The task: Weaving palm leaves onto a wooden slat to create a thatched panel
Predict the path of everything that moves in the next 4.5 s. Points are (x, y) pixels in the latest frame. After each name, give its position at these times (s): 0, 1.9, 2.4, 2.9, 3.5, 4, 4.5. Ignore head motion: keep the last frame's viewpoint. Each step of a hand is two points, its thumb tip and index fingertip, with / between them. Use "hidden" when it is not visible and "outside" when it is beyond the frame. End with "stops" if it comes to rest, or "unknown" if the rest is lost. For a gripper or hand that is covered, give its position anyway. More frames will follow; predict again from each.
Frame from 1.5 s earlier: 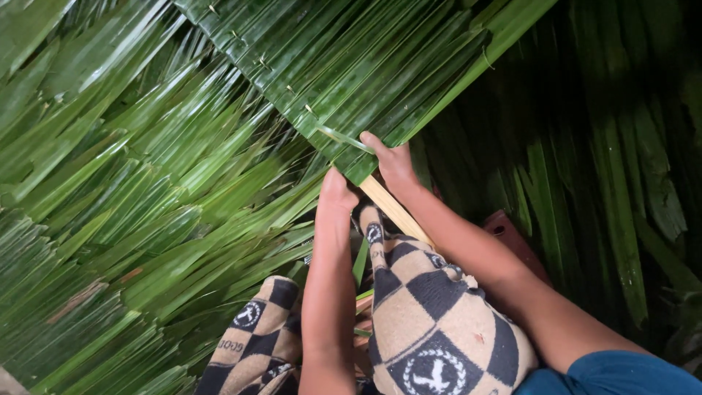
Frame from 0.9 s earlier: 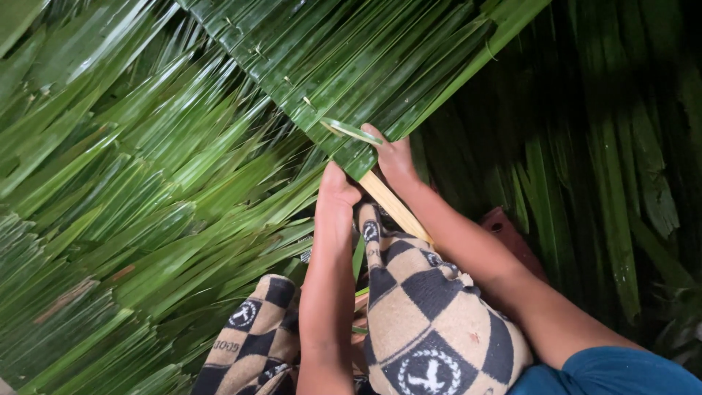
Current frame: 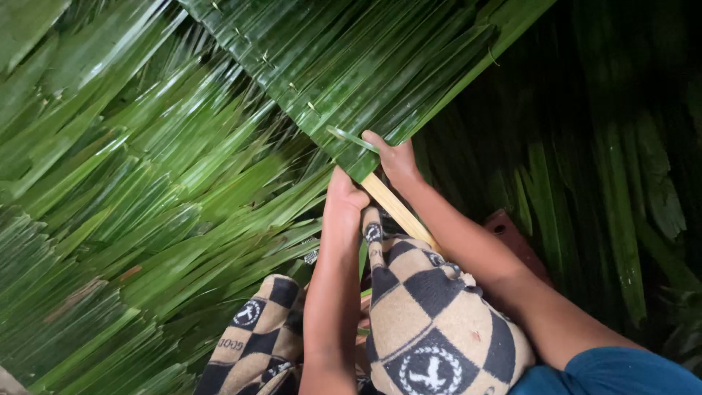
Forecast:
thatched palm panel on wooden slat: (335, 68) (367, 28) (300, 16) outside (273, 3) (284, 1) outside
thin green stitching strip: (351, 138) (396, 227) (267, 146) (246, 117) (307, 109) (289, 79) (242, 51)
left hand: (363, 156)/(363, 149) outside (325, 150)/(328, 161) (308, 140)/(300, 137) (338, 158)/(348, 168) (343, 171)/(356, 184) (321, 170)/(320, 159)
right hand: (367, 133)/(380, 115) (372, 123)/(378, 116) (392, 214)/(381, 193) (328, 125)/(337, 133) (326, 116)/(344, 126) stops

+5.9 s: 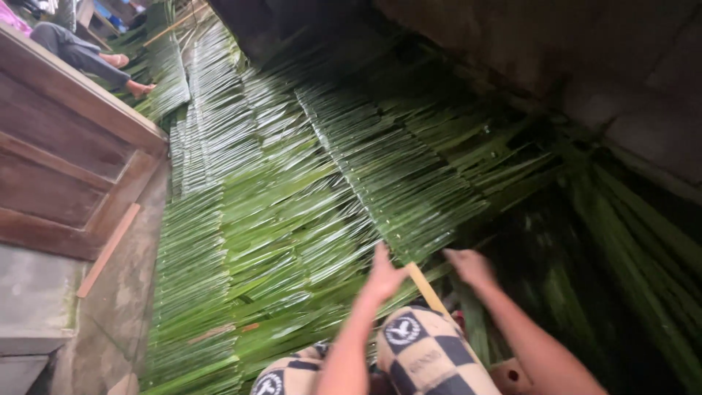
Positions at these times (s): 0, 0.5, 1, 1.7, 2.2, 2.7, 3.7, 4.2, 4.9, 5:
long green palm leaf: hidden (590, 241) outside hidden hidden (308, 219) (224, 206) (316, 241) (375, 235) (375, 234)
long green palm leaf: hidden hidden hidden hidden (557, 217) (584, 178) (232, 189) (334, 228) (387, 231) (386, 231)
left hand: (407, 272)/(389, 249) (298, 284)/(300, 279) (382, 245)/(388, 223) unknown
right hand: (450, 251)/(456, 264) (659, 357)/(680, 354) outside (623, 342)/(622, 345) (586, 303)/(599, 303) (613, 232)/(621, 223) (358, 233)/(352, 222) (378, 253)/(373, 242) (403, 207)/(410, 207) (403, 207)/(410, 207)

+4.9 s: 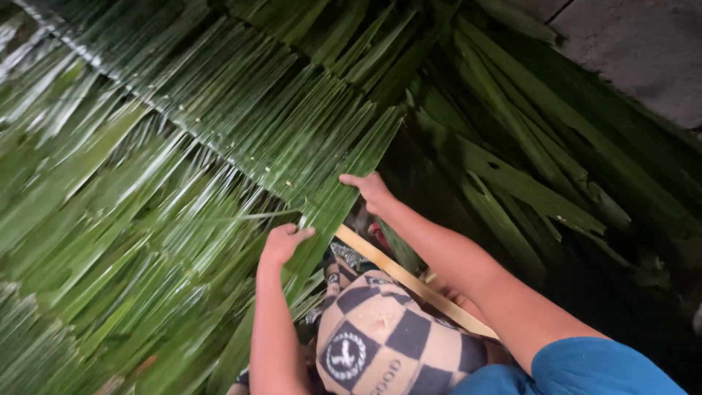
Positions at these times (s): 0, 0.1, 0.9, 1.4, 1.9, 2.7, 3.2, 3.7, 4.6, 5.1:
thatched palm panel on wooden slat: (225, 110) (225, 110) (225, 110) (225, 110) (225, 110) (225, 110) (225, 110) (225, 110) (282, 132) (274, 132)
long green palm leaf: (316, 225) (315, 225) (327, 215) (324, 216) (326, 221) (321, 228) (323, 232) (335, 217) (357, 182) (361, 168)
long green palm leaf: (328, 216) (327, 217) (341, 209) (335, 213) (337, 217) (334, 223) (335, 229) (345, 214) (370, 178) (372, 171)
left hand: (312, 232)/(296, 230) (315, 232)/(297, 229) (317, 224)/(296, 225) (318, 223)/(300, 218) (318, 229)/(302, 225) (315, 233)/(298, 229) (319, 233)/(302, 231) (335, 227)/(315, 212) (334, 209)/(324, 207) (331, 208)/(322, 206)
right hand: (338, 180)/(346, 174) (339, 180)/(345, 174) (343, 173)/(348, 172) (351, 175)/(357, 175) (346, 176)/(353, 174) (328, 203)/(336, 190) (333, 207)/(343, 193) (335, 200)/(343, 189) (335, 198)/(342, 192) (378, 152)/(359, 164)

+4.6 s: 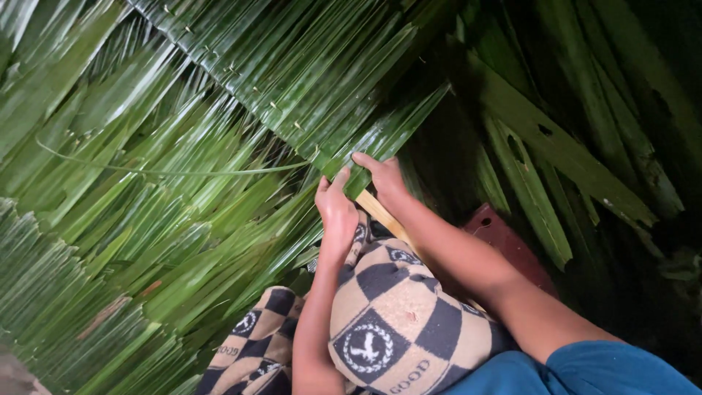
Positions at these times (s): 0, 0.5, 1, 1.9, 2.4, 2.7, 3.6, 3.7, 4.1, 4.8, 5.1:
thatched palm panel on wooden slat: (291, 66) (274, 69) (262, 75) (270, 75) (274, 68) (282, 65) (286, 49) (286, 55) (283, 61) (284, 51) (285, 52)
long green palm leaf: (378, 140) (385, 122) (385, 121) (389, 139) (386, 126) (387, 121) (386, 114) (382, 108) (377, 111) (383, 103) (379, 103)
long green palm leaf: (395, 137) (398, 128) (402, 124) (416, 134) (408, 123) (410, 119) (407, 114) (404, 113) (401, 114) (409, 105) (403, 109)
left hand: (348, 171)/(336, 166) (344, 168)/(334, 163) (342, 167)/(332, 163) (331, 175)/(329, 175) (327, 163)/(324, 158) (321, 169)/(336, 159) (326, 156)/(333, 151) (323, 153)/(330, 148) (323, 154)/(330, 147) (321, 162)/(338, 148) (322, 157)/(337, 145)
right hand: (349, 156)/(358, 148) (411, 109)/(384, 120) (426, 159)/(414, 154) (364, 160)/(372, 161) (355, 143)/(370, 144) (356, 149)/(370, 140) (350, 148)/(368, 143) (349, 147)/(367, 142) (349, 148)/(364, 141) (358, 152)/(370, 150) (361, 150)/(373, 148)

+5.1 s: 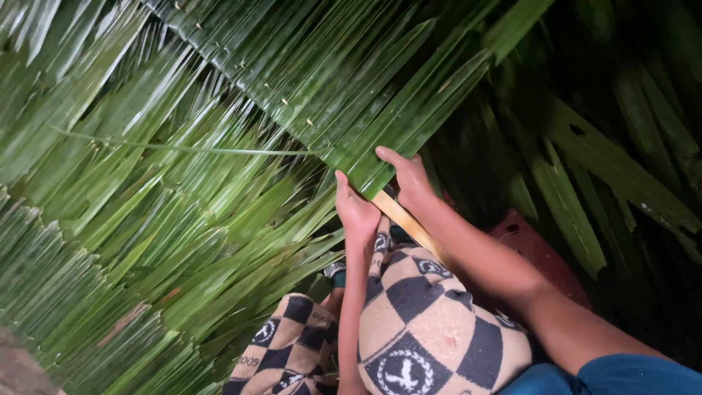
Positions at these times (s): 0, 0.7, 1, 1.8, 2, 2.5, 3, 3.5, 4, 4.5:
thatched palm panel on wooden slat: (307, 66) (308, 68) (308, 64) (305, 58) (306, 52) (310, 60) (311, 61) (316, 66) (321, 75) (326, 79)
long green palm leaf: (400, 110) (401, 112) (408, 115) (417, 133) (411, 132) (398, 132) (390, 126) (384, 125) (378, 131) (373, 138)
long green palm leaf: (426, 115) (434, 112) (464, 121) (456, 126) (452, 126) (436, 127) (427, 125) (412, 125) (409, 127) (403, 129)
left hand: (341, 167)/(357, 154) (337, 171)/(354, 157) (345, 168)/(343, 165) (357, 144)/(361, 142) (338, 171)/(345, 156) (339, 163)/(339, 171) (338, 176)/(338, 176) (347, 165)/(354, 165) (336, 172)/(343, 160) (353, 170)/(342, 162)
right hand: (381, 159)/(393, 156) (375, 149)/(391, 142) (381, 157)/(400, 147) (383, 152)/(395, 151) (385, 152)/(397, 157) (390, 145)/(399, 150) (381, 128)/(384, 137) (373, 133)/(380, 136) (367, 132)/(373, 132) (370, 136)/(372, 136)

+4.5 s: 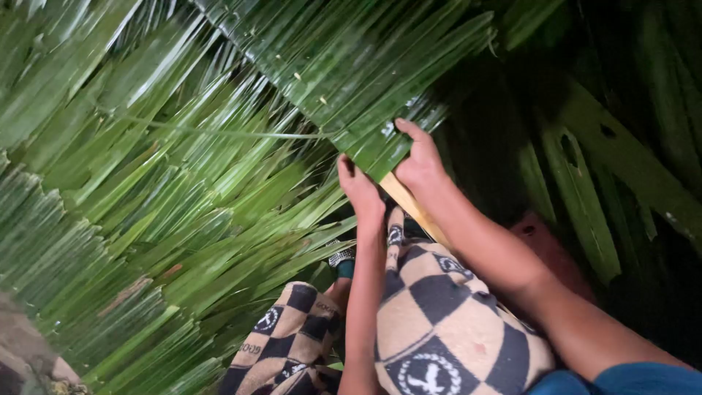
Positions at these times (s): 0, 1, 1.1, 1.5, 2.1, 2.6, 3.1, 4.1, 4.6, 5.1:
thatched palm panel on wooden slat: (346, 55) (350, 61) (352, 61) (350, 53) (338, 48) (339, 48) (335, 49) (331, 40) (337, 44) (331, 39)
long green palm leaf: (389, 123) (394, 111) (395, 111) (408, 97) (411, 103) (406, 105) (403, 99) (402, 92) stops
long green palm leaf: (422, 115) (432, 110) (434, 110) (444, 95) (448, 107) (433, 108) (438, 101) (435, 95) stops
left hand: (366, 155)/(354, 146) (353, 159)/(359, 152) (342, 152)/(347, 144) (345, 130)/(334, 133) (339, 141)/(332, 146) (353, 139)/(344, 143) (343, 139)/(350, 143) (340, 131)/(339, 133) (346, 122)/(338, 120) (346, 136)/(350, 140)
right hand: (388, 121)/(389, 120) (388, 118)/(392, 117) (387, 115)/(394, 114) (392, 129)/(401, 115) (377, 137)/(391, 125) (378, 131)/(388, 127) (388, 114)/(398, 121) (368, 119)/(386, 113) (370, 116)/(387, 109) (364, 115)/(380, 110)

